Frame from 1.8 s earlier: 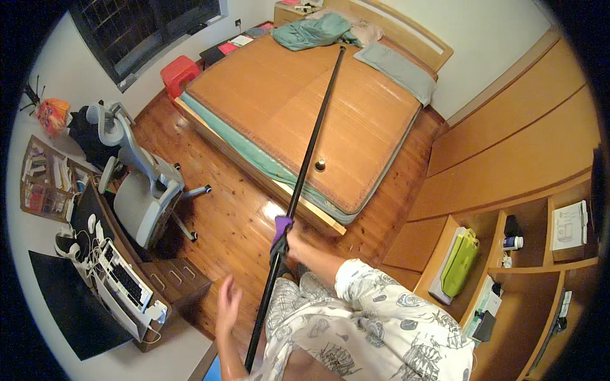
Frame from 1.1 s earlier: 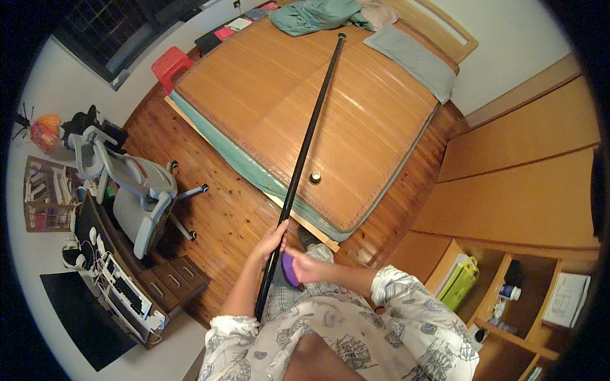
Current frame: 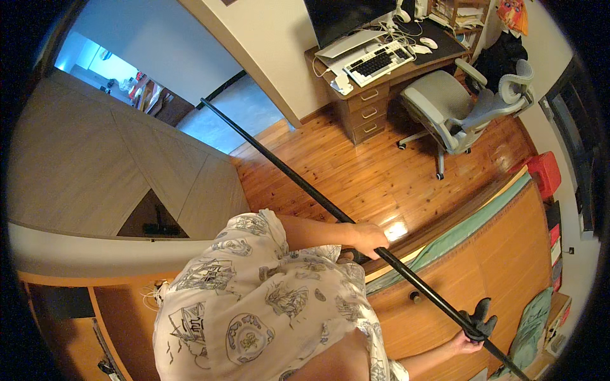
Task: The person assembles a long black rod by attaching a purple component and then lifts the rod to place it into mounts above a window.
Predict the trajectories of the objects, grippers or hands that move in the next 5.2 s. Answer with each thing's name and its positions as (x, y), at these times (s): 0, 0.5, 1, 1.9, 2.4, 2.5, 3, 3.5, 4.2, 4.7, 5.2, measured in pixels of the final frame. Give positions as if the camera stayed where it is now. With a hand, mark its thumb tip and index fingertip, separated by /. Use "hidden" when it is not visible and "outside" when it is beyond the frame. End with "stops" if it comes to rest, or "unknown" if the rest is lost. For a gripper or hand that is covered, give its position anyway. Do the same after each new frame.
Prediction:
long black curtain rod: (367, 238) (372, 228) (387, 212) (391, 212) (372, 198) (370, 196) (378, 204) (377, 209) (394, 226) (389, 237) (383, 229)
purple and gray cloth: (478, 321) (482, 302) (421, 218) (493, 277) (467, 261) (465, 258) (457, 254) (438, 249) (390, 249) (481, 303) (448, 284)
left hand: (379, 257)/(376, 250) (334, 208)/(336, 203) (355, 202)/(346, 193) (333, 180)/(328, 175) (323, 172)/(322, 167) (321, 171)/(319, 167) (323, 174)/(324, 171) (339, 185)/(334, 182) (381, 235)/(379, 224) (370, 230)/(368, 221) (367, 226)/(367, 217)
right hand: (486, 336)/(489, 325) (499, 310)/(495, 301) (438, 232)/(426, 227) (510, 289)/(506, 283) (488, 275)/(482, 272) (485, 272)/(479, 269) (480, 265)/(474, 263) (461, 260)/(454, 256) (400, 250)/(403, 243) (475, 297)/(474, 285) (469, 273)/(460, 275)

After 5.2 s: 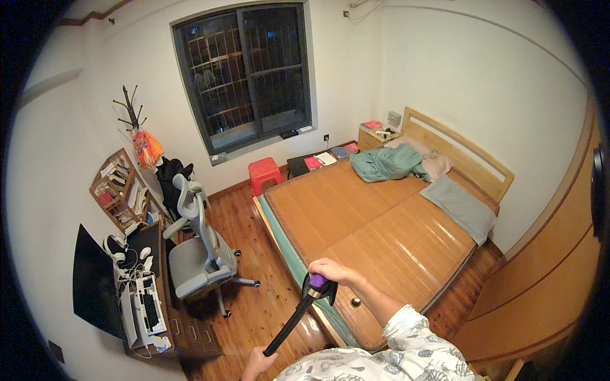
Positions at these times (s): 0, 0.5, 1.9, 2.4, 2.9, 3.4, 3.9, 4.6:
long black curtain rod: (276, 343) (272, 336) (255, 338) (256, 332) (258, 335) (257, 330) (259, 352) (251, 352)
purple and gray cloth: (319, 287) (308, 282) (308, 276) (277, 319) (294, 261) (267, 291) (288, 292) (259, 321)
left hand: (278, 354)/(271, 354) (273, 348)/(268, 348) (262, 339)/(255, 338) (263, 338)/(258, 341) (256, 359)/(249, 361) (263, 337)/(257, 332) outside (248, 377)/(245, 378)
right hand: (309, 271)/(312, 277) (315, 271)/(311, 270) (316, 272)/(310, 262) (304, 307)/(295, 295) (306, 273)/(295, 263) (275, 292)/(269, 290) (297, 269)/(296, 275) (265, 287)/(265, 295)

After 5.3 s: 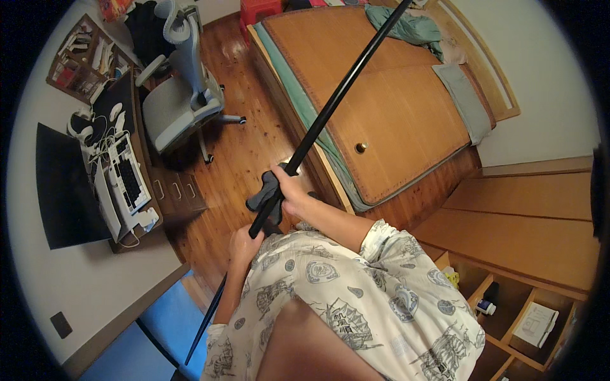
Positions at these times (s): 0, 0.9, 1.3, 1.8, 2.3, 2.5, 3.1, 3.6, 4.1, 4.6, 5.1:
long black curtain rod: (291, 170) (323, 160) (364, 153) (328, 158) (312, 163) (332, 153) (339, 145) (340, 158) (343, 180) (340, 175) (321, 179)
purple and gray cloth: (267, 199) (370, 61) (443, 64) (346, 121) (286, 185) (333, 135) (286, 188) (284, 207) (292, 215) (298, 207) (291, 196)
left hand: (261, 232)/(256, 233) (241, 274)/(238, 273) (228, 301)/(223, 299) (248, 279)/(241, 278) (265, 251)/(256, 253) (244, 293)/(237, 293) (236, 273)/(231, 269) (243, 269)/(240, 264) (253, 284)/(249, 279) (249, 289)/(237, 284) (199, 321)/(193, 312)
right hand: (274, 164)/(272, 171) (401, 52)/(404, 48) (451, 42)/(454, 50) (359, 105)/(354, 111) (304, 159)/(298, 164) (350, 110)/(343, 117) (309, 161)/(304, 169) (295, 182)/(294, 192) (303, 191)/(292, 200) (305, 185)/(298, 195) (301, 177)/(290, 185)

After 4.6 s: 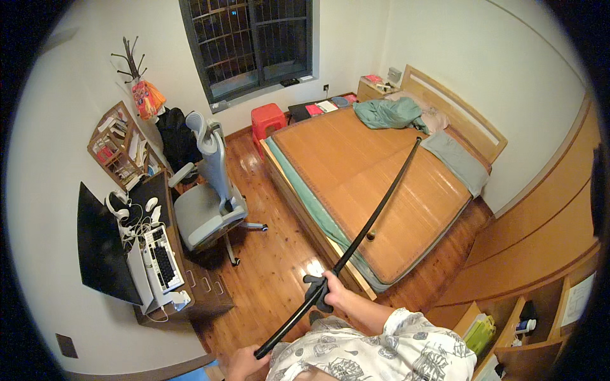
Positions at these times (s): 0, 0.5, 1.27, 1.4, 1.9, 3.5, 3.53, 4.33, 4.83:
long black curtain rod: (348, 255) (331, 260) (262, 311) (260, 321) (224, 340) outside outside outside outside
purple and gray cloth: (317, 291) (310, 282) (229, 354) (237, 349) (190, 380) outside outside outside outside
left hand: (275, 356)/(264, 354) outside/(217, 380) outside outside outside outside outside outside outside/(178, 377)
right hand: (322, 271)/(316, 279) (317, 265)/(308, 272) (233, 336)/(228, 340) (240, 331)/(234, 336) (187, 369)/(183, 371) outside outside outside outside

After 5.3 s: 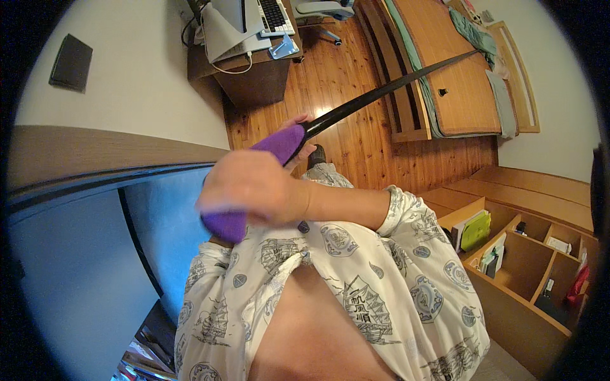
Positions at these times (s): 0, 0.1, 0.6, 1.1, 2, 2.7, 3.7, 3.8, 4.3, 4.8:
long black curtain rod: (396, 85) (394, 87) (401, 84) (410, 72) (429, 52) (421, 55) (389, 46) (388, 46) (349, 61) (384, 39)
purple and gray cloth: (262, 167) (250, 178) (161, 220) (328, 119) (426, 64) (355, 79) (319, 68) (305, 76) (386, 28) (389, 89)
left hand: (313, 147)/(302, 116) (319, 147)/(311, 117) (321, 132)/(325, 124) (312, 129)/(310, 116) (296, 104)/(293, 99) (307, 111)/(305, 97) (345, 81)/(345, 69) (347, 77)/(347, 66) (357, 63)/(357, 56) (359, 44)/(358, 51)
right hand: (228, 210)/(207, 203) (217, 238)/(196, 235) (154, 192)/(135, 183) (335, 124)/(327, 106) (437, 63)/(429, 61) (377, 75)/(369, 74) (332, 95)/(306, 74) (313, 99)/(285, 80) (440, 8)/outside (410, 41)/(387, 50)

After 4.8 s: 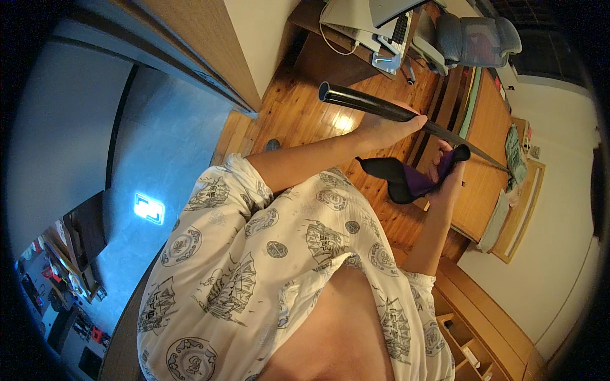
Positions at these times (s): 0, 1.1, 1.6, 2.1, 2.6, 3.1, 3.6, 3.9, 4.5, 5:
long black curtain rod: (448, 135) (457, 140) (462, 140) (474, 145) (483, 159) (500, 175) (491, 174) (485, 170) (486, 174) (474, 172)
purple and gray cloth: (415, 176) (402, 152) (401, 152) (408, 155) (400, 151) (445, 156) (441, 170) (438, 166) (448, 172) (437, 177)
left hand: (424, 123)/(416, 124) (331, 107)/(338, 86) (273, 97)/(278, 87) (302, 100)/(302, 75) (310, 81)/(308, 80) (290, 80)/(292, 82) (329, 120)/(292, 105) (324, 110)/(323, 101) (322, 115)/(331, 90) (285, 118)/(280, 107)
right hand: (467, 152)/(441, 142) (439, 132)/(429, 119) (432, 131)/(416, 128) (444, 137)/(430, 126) (426, 128)/(414, 128) (467, 149)/(463, 145) (464, 155)/(456, 145) (458, 153)/(451, 148) (464, 156)/(456, 160) (452, 158)/(444, 164)

